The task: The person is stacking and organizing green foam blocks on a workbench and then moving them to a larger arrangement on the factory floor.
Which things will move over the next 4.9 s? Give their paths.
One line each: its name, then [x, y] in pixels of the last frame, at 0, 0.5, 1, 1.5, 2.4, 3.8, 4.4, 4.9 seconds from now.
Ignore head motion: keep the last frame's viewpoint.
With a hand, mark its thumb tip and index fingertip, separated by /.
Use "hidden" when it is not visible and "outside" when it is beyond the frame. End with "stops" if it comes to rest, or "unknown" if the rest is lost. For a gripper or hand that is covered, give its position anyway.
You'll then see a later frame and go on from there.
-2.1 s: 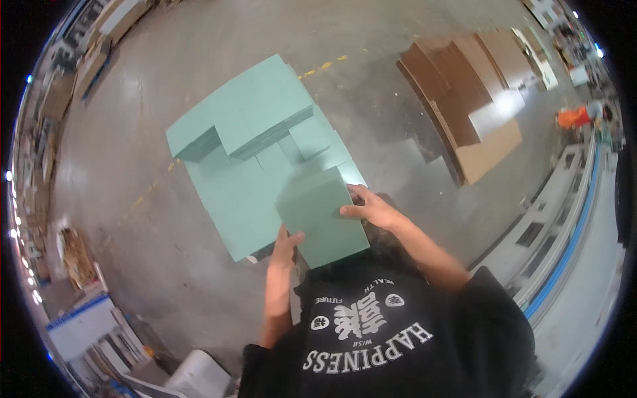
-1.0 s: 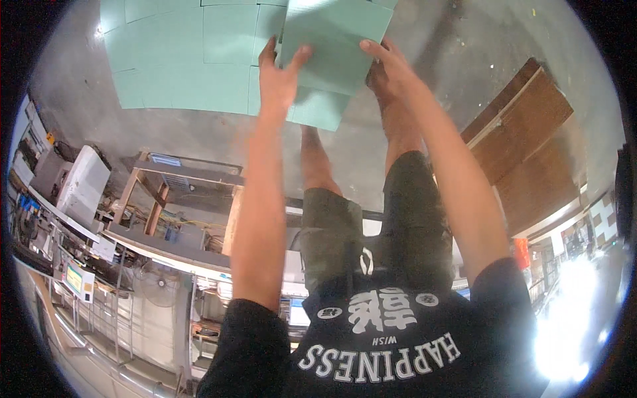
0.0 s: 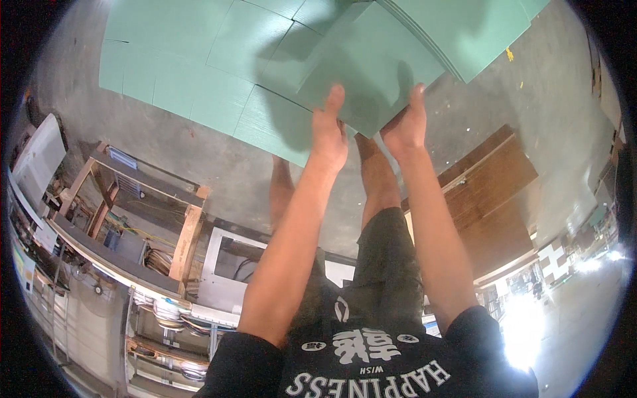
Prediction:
stack of green panels: [370, 70] [372, 70] [372, 64] [354, 62] outside [377, 48] stops
left hand: [333, 86]/[332, 80] [280, 76]/[296, 65] [311, 55]/[314, 57] [294, 46]/[299, 49] [311, 1]/[291, 2] [285, 110]/[290, 113] [334, 181]/[336, 180] [237, 269]/[240, 263]
right hand: [419, 80]/[387, 71] [419, 108]/[387, 96] [413, 100]/[376, 84] [411, 56]/[396, 54] [360, 37]/[389, 46] [427, 153]/[418, 147] [425, 204]/[420, 203] [395, 177]/[396, 172]

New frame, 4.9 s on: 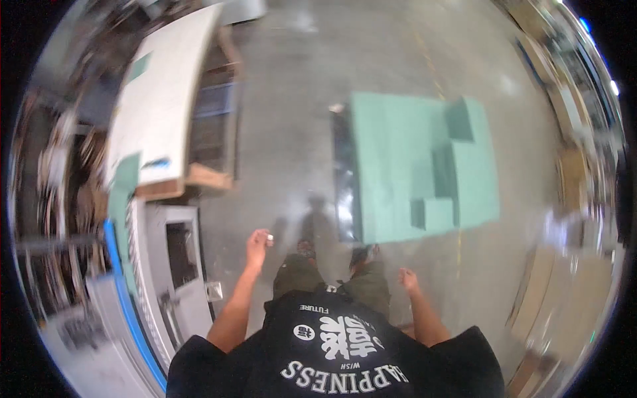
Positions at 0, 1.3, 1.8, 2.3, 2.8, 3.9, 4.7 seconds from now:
left hand: [266, 234]/[270, 235] [205, 149]/[202, 149] [138, 196]/[135, 206] [136, 235]/[139, 266] [136, 200]/[136, 221] [133, 233]/[139, 237] [137, 172]/[137, 194]
right hand: [401, 268]/[399, 269] [319, 107]/[319, 109] [242, 59]/[243, 62] [164, 101]/[165, 102] [134, 159]/[142, 163] [138, 161]/[140, 158] [135, 161]/[141, 156]

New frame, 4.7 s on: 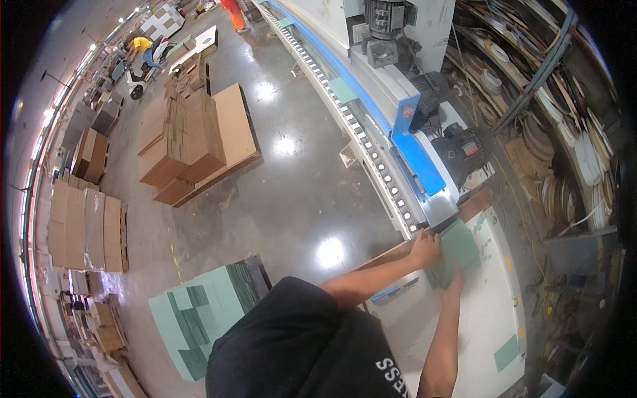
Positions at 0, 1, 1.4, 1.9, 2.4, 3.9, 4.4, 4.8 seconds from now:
stack of green panels: [453, 254] [450, 275] [450, 316] [450, 326] [441, 318] [443, 328] [444, 324] [444, 313]
green panel: hidden hidden [441, 258] [441, 258] [441, 258] [439, 259] [453, 269] [455, 295]
left hand: [440, 259]/[433, 232] [435, 284]/[437, 254] [431, 319]/[449, 296] [431, 329]/[453, 300] [420, 318]/[442, 302] [427, 266]/[459, 240] [446, 274]/[470, 248] [469, 286]/[469, 278]
right hand: [456, 264]/[460, 267] [449, 287]/[447, 282] [438, 333]/[456, 326] [440, 341]/[458, 336] [430, 329]/[461, 312] [425, 324]/[450, 313] [423, 315]/[450, 305] [418, 307]/[444, 299]

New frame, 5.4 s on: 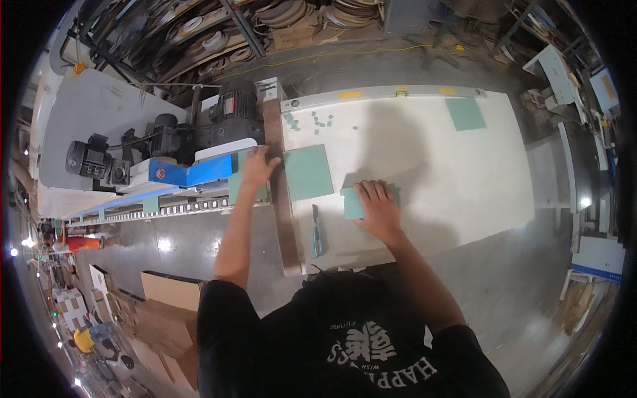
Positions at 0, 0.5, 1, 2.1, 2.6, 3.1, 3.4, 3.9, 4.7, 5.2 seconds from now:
small stack of green panels: [309, 172] [309, 172] [341, 177] [336, 187] [335, 190] [310, 188] [318, 185] [342, 155] [383, 178] hidden
left hand: [277, 160]/[267, 148] [273, 152]/[269, 144] [308, 157]/[301, 144] [335, 158]/[319, 153] [309, 180]/[291, 168] [322, 196]/[294, 183] [319, 184]/[300, 178] [327, 153]/[328, 150] [333, 189]/[341, 173] unknown
right hand: [357, 216]/[358, 186] [350, 219]/[353, 185] [351, 215]/[355, 185] [350, 219]/[353, 186] [352, 218]/[356, 191] [352, 223]/[356, 191] [353, 220]/[359, 189] [351, 218]/[358, 179] [379, 221]/[404, 177] [377, 219]/[398, 177]

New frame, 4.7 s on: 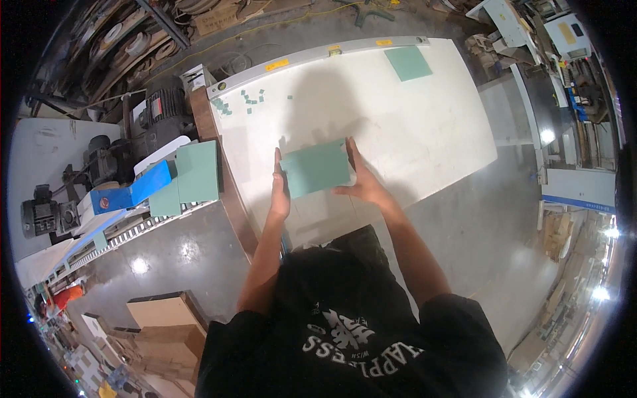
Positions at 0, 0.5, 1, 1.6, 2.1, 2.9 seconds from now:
stack of green panels: [317, 171] [315, 171] [317, 170] [318, 169] [343, 192] [334, 295]
right hand: [332, 191]/[349, 139] [330, 190]/[342, 141] [337, 186]/[338, 140] [339, 185]/[333, 146] [372, 205]/[348, 168] [342, 285]/[313, 272]

